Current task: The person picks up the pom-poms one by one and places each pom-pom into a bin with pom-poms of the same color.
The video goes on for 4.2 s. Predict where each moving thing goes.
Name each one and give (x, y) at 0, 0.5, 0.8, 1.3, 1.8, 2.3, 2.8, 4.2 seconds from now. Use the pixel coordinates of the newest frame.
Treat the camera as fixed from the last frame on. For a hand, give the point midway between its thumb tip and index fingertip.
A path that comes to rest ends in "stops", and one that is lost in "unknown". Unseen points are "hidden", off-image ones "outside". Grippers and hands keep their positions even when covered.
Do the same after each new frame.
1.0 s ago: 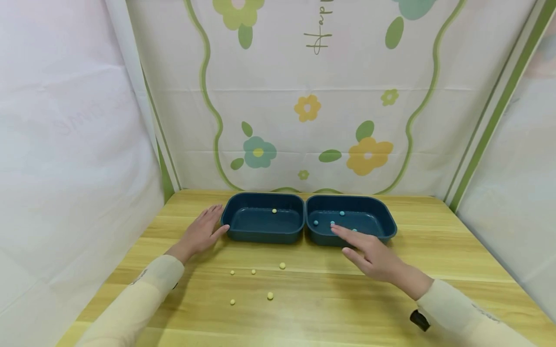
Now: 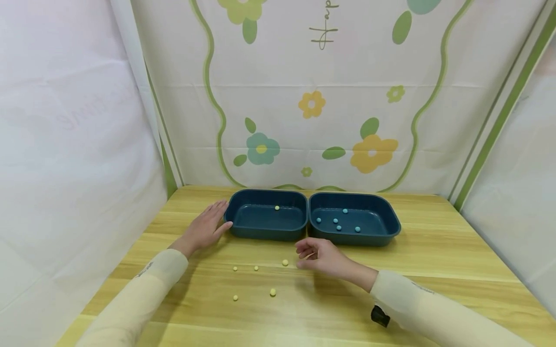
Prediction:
yellow pom-pom: (285, 262) (285, 262) (285, 262) (285, 261) (285, 262) (286, 261) (284, 249) (270, 203)
right hand: (296, 258) (289, 263) (287, 265) (283, 267) (284, 268) (285, 266) (284, 254) (268, 206)

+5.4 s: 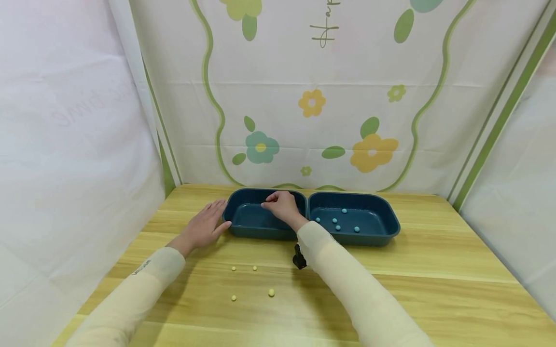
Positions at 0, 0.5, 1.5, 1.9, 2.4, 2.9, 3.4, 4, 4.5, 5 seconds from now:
yellow pom-pom: (271, 292) (271, 292) (271, 292) (271, 292) (272, 291) (273, 291) (272, 291) (273, 286) (272, 262) (271, 225)
right hand: (262, 205) (261, 205) (268, 258) (268, 277) (268, 291) (269, 298) (270, 298) (270, 294) (269, 269) (268, 231)

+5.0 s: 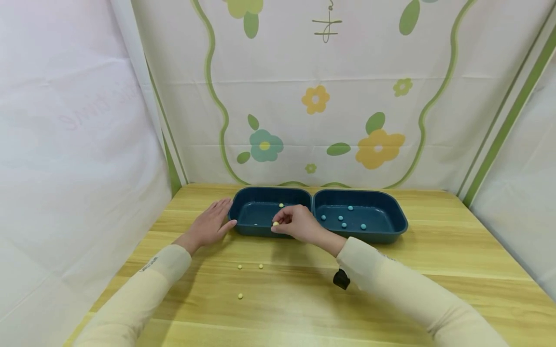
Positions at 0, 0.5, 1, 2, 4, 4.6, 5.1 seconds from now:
yellow pom-pom: (275, 224) (275, 206) (275, 199) (275, 217) hidden hidden hidden
right hand: (272, 229) (272, 208) (272, 202) (272, 202) (255, 257) (255, 270) (255, 273)

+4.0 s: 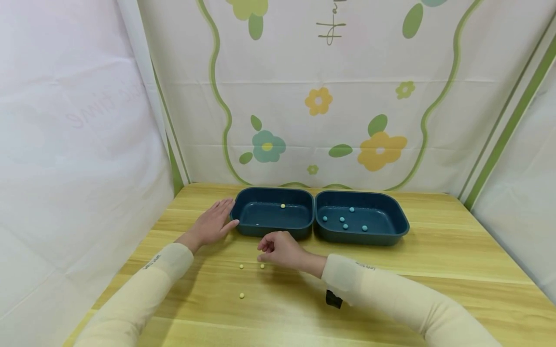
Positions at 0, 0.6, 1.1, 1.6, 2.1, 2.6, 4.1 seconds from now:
small yellow pom-pom: (262, 266) (262, 266) (262, 265) (262, 266) (262, 258) (263, 244) (283, 195)
right hand: (257, 257) (257, 270) (257, 273) (257, 273) (257, 263) (258, 248) (280, 195)

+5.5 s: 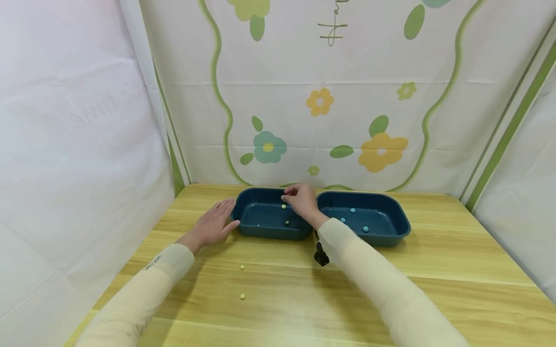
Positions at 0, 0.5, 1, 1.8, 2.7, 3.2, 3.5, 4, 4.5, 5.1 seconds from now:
small yellow pom-pom: (242, 297) (242, 297) (242, 297) (242, 297) (242, 296) (242, 295) (244, 289) (246, 266) (256, 234) (269, 206)
right hand: (282, 197) (271, 213) (251, 245) (236, 292) (238, 303) (238, 303) (240, 296) (242, 272) (251, 238) (266, 208)

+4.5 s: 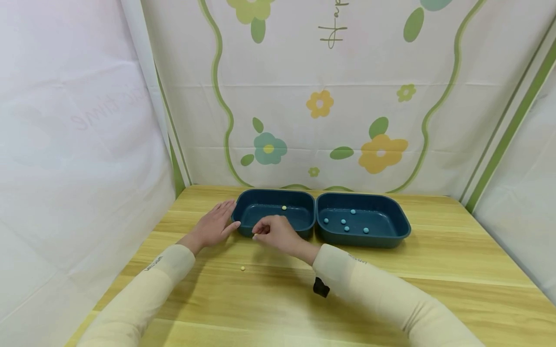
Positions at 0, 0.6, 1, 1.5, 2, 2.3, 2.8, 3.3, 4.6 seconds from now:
small yellow pom-pom: (256, 234) (270, 206) (273, 201) (275, 201) (274, 216) stops
right hand: (252, 239) (267, 209) (270, 203) (272, 202) (274, 202) (273, 202) (264, 207) (252, 224) (235, 268)

